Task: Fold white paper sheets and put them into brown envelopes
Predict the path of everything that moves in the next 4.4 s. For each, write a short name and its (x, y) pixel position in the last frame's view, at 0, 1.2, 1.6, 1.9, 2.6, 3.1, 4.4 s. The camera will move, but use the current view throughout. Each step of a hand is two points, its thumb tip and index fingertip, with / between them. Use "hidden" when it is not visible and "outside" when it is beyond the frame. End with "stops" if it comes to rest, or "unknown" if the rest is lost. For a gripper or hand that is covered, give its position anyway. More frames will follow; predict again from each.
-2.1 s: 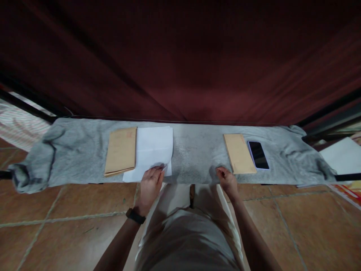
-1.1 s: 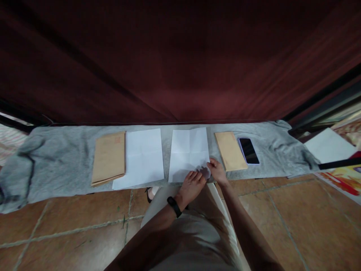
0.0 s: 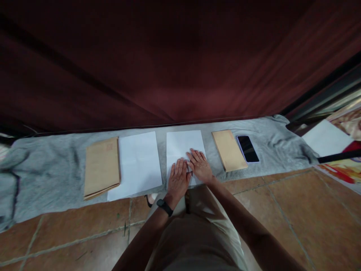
left hand: (188, 174)/(186, 162) (179, 156)/(173, 146) (181, 162)/(177, 151) (185, 173)/(184, 161) (183, 187)/(181, 174) (186, 182)/(187, 171) (186, 158)/(180, 148)
right hand: (188, 163)/(187, 154) (190, 151)/(190, 142) (195, 156)/(196, 147) (188, 171)/(188, 161) (205, 179)/(205, 166) (203, 176)/(201, 166) (192, 156)/(192, 147)

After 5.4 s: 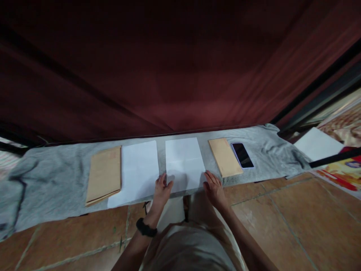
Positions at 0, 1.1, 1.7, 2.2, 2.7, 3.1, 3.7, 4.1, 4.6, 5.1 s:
white paper sheet: (184, 163) (188, 170) (188, 168) (188, 170) (188, 160) stops
right hand: (206, 183)/(203, 173) (207, 183)/(200, 176) (205, 181)/(201, 175) (201, 182)/(197, 176) (203, 167)/(202, 168) (204, 160)/(204, 165) (203, 160)/(204, 164) (203, 160)/(205, 163) (203, 159)/(206, 161) (202, 159)/(207, 159)

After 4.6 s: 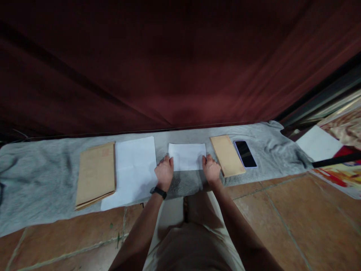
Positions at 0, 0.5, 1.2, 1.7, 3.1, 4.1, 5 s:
left hand: (171, 160)/(168, 161) (171, 160)/(168, 160) (187, 167)/(187, 158) (185, 168)/(186, 157) (183, 159)/(179, 150) (186, 159)/(184, 149) (180, 160)/(178, 151)
right hand: (204, 158)/(207, 159) (204, 158)/(209, 158) (206, 159)/(208, 156) (185, 161)/(186, 153) (186, 156)/(186, 148) (196, 155)/(198, 147) (192, 157)/(193, 148)

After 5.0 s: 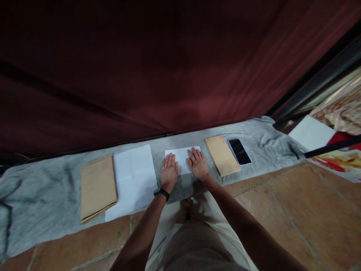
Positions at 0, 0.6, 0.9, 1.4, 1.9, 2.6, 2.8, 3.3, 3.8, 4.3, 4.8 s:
left hand: (177, 165)/(174, 156) (188, 177)/(183, 166) (182, 182)/(175, 170) (189, 184)/(183, 171) (190, 185)/(183, 171) (184, 174)/(181, 162) (185, 164)/(184, 154) (177, 167)/(172, 157) (175, 175)/(172, 165) (172, 175)/(172, 166) (172, 176)/(170, 170)
right hand: (189, 160)/(189, 152) (189, 160)/(189, 152) (189, 161)/(189, 152) (187, 168)/(187, 158) (193, 177)/(193, 165) (195, 170)/(194, 160) (189, 163)/(188, 155) (191, 160)/(192, 151) (191, 152)/(190, 146) (195, 157)/(194, 157) (198, 169)/(196, 171)

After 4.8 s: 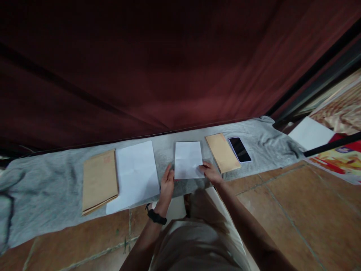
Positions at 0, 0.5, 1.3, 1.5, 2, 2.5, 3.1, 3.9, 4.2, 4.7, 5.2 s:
white paper sheet: (188, 160) (186, 166) (187, 166) (187, 166) (186, 166) (186, 166) (187, 166) (187, 166) (187, 169) (186, 164) (185, 162)
left hand: (173, 171)/(171, 165) (177, 182)/(173, 173) (178, 183)/(177, 174) (178, 183)/(177, 174) (176, 181)/(177, 174) (187, 183)/(181, 170) (183, 189)/(180, 176) (180, 188)/(187, 181) (179, 188)/(184, 184) (176, 174)/(176, 178) (174, 167)/(175, 170)
right hand: (198, 165)/(196, 167) (199, 168)/(196, 162) (179, 160)/(175, 153) (182, 155)/(179, 148) (185, 176)/(183, 167) (189, 176)/(187, 167) (203, 182)/(199, 171) (203, 185)/(198, 174) (204, 182)/(200, 180) (202, 169)/(200, 171) (198, 161)/(199, 165)

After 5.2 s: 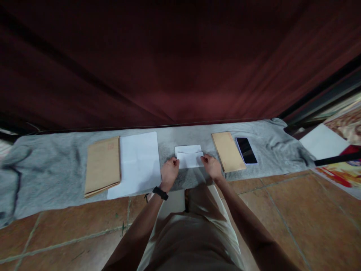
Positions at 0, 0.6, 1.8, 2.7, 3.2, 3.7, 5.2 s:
left hand: (177, 161)/(178, 164) (177, 160)/(178, 163) (177, 157)/(176, 160) (190, 169)/(189, 159) (186, 173)/(185, 161) (185, 168)/(182, 156) (182, 155)/(189, 153)
right hand: (202, 158)/(202, 161) (200, 153)/(202, 156) (201, 155)/(202, 152) (191, 161)/(190, 153) (187, 164)/(187, 155) (194, 165)/(196, 154) (204, 155)/(204, 151)

